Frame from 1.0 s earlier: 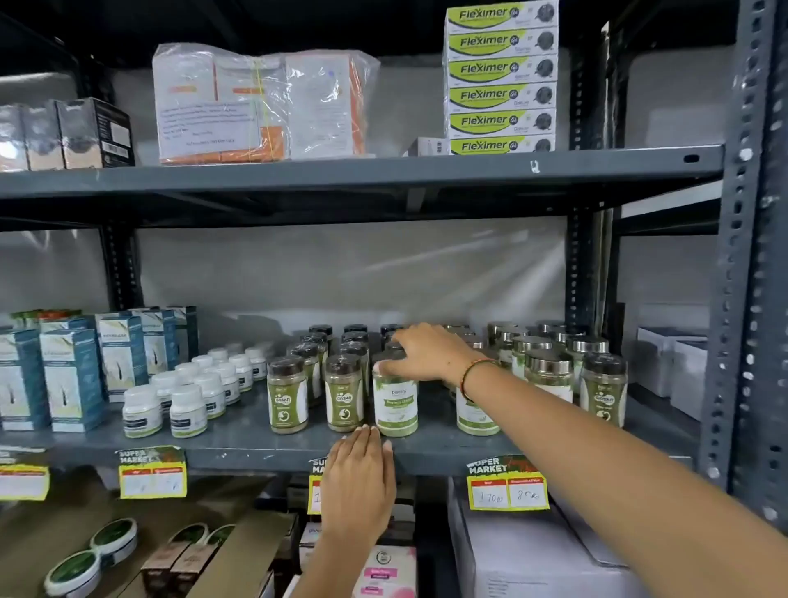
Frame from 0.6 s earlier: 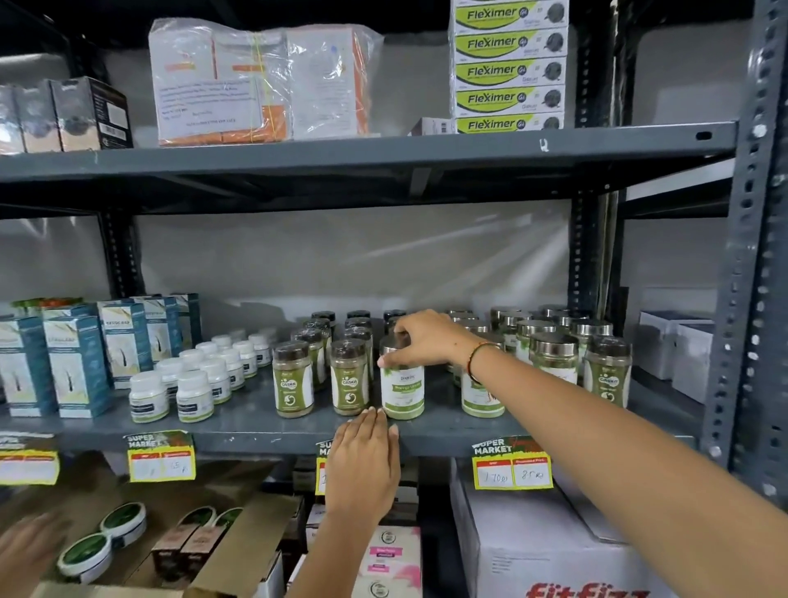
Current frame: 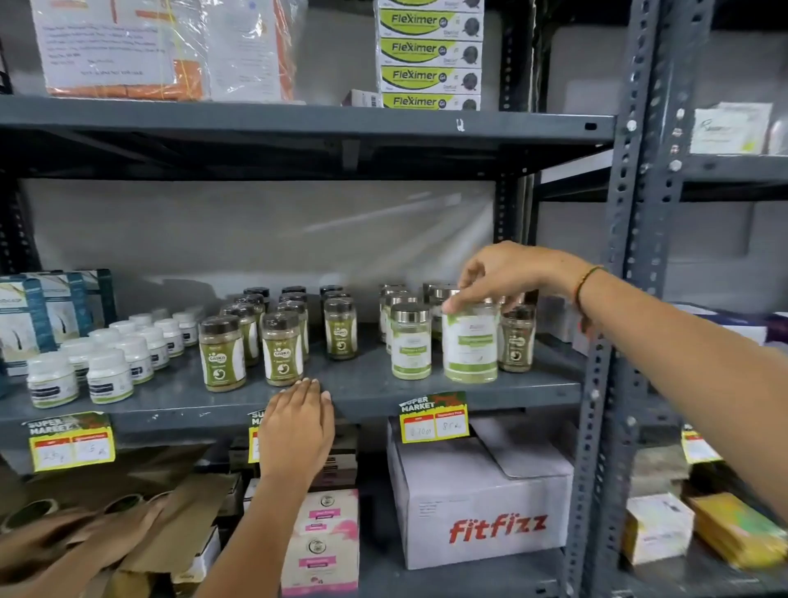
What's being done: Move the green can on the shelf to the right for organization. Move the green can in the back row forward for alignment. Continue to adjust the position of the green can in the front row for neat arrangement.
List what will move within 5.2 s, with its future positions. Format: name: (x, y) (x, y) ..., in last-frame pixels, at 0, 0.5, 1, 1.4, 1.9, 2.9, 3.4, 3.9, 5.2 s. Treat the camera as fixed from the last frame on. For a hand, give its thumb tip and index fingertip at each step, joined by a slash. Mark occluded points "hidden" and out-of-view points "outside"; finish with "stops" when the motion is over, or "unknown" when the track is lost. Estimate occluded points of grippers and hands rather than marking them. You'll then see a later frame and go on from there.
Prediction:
silver-lidded jar with white and light green label: (470, 340) (557, 343) (557, 346) (556, 336) (556, 336) (556, 336) (556, 336) (556, 336) (530, 341)
dark-lidded jar with olive green label: (517, 338) (517, 338) (517, 338) (517, 338) (514, 330) (347, 334) (340, 346) stops
right hand: (443, 307)/(462, 299) (523, 325)/(556, 310) (531, 324)/(562, 314) (502, 300)/(519, 280) (496, 316)/(510, 298) (332, 320)/(333, 296) (325, 331)/(326, 306) (382, 276)/(387, 255) (518, 326)/(521, 301)

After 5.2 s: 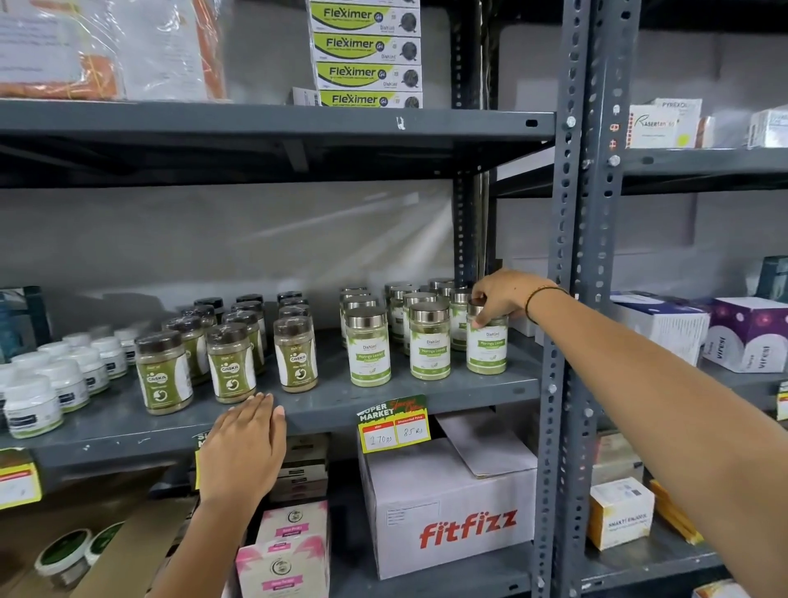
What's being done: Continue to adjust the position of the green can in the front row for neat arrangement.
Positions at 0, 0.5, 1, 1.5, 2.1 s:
right hand: (475, 325)/(479, 299) (466, 321)/(473, 291) (407, 325)/(416, 297) (416, 327)/(417, 302) (369, 294)/(383, 274)

